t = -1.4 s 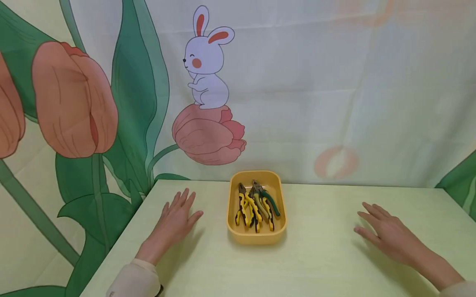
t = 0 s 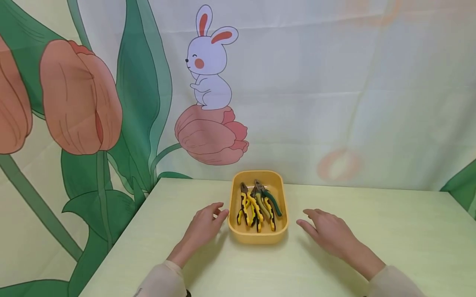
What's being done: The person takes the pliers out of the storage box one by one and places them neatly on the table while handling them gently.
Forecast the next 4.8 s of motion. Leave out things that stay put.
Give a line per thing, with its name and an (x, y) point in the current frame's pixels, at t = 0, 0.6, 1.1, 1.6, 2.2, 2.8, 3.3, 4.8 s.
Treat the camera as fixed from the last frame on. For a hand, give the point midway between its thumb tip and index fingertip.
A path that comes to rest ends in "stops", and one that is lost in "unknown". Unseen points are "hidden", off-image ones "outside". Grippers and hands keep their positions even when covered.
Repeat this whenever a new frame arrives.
yellow plastic storage box: (258, 207) (258, 207) (258, 207) (257, 207) (261, 214) (265, 221) (271, 229) (290, 246)
left hand: (222, 200) (227, 202) (228, 203) (228, 204) (231, 210) (233, 216) (237, 223) (252, 239)
right hand: (289, 209) (278, 206) (274, 208) (275, 210) (279, 216) (283, 224) (289, 233) (309, 251)

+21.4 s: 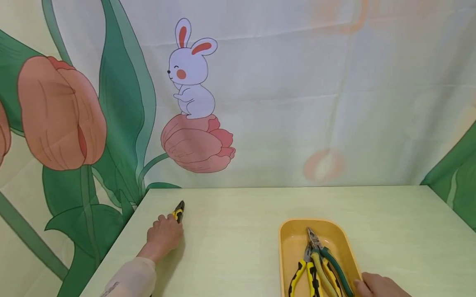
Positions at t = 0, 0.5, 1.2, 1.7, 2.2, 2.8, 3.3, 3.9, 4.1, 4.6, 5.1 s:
left hand: (177, 215) (178, 217) (178, 218) (179, 220) (179, 221) (179, 222) (179, 223) (180, 222) (183, 218) (197, 218) (209, 223)

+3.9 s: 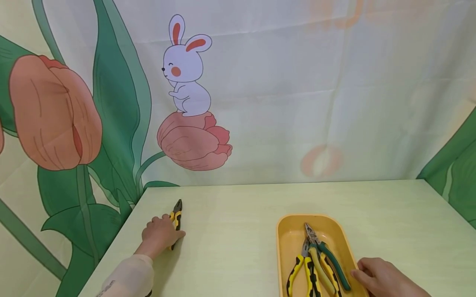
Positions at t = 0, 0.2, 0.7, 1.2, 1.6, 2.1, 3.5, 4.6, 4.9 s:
left hand: (178, 221) (181, 216) (195, 216) (208, 220) (219, 224) (231, 228) (272, 231) (306, 258) (309, 265)

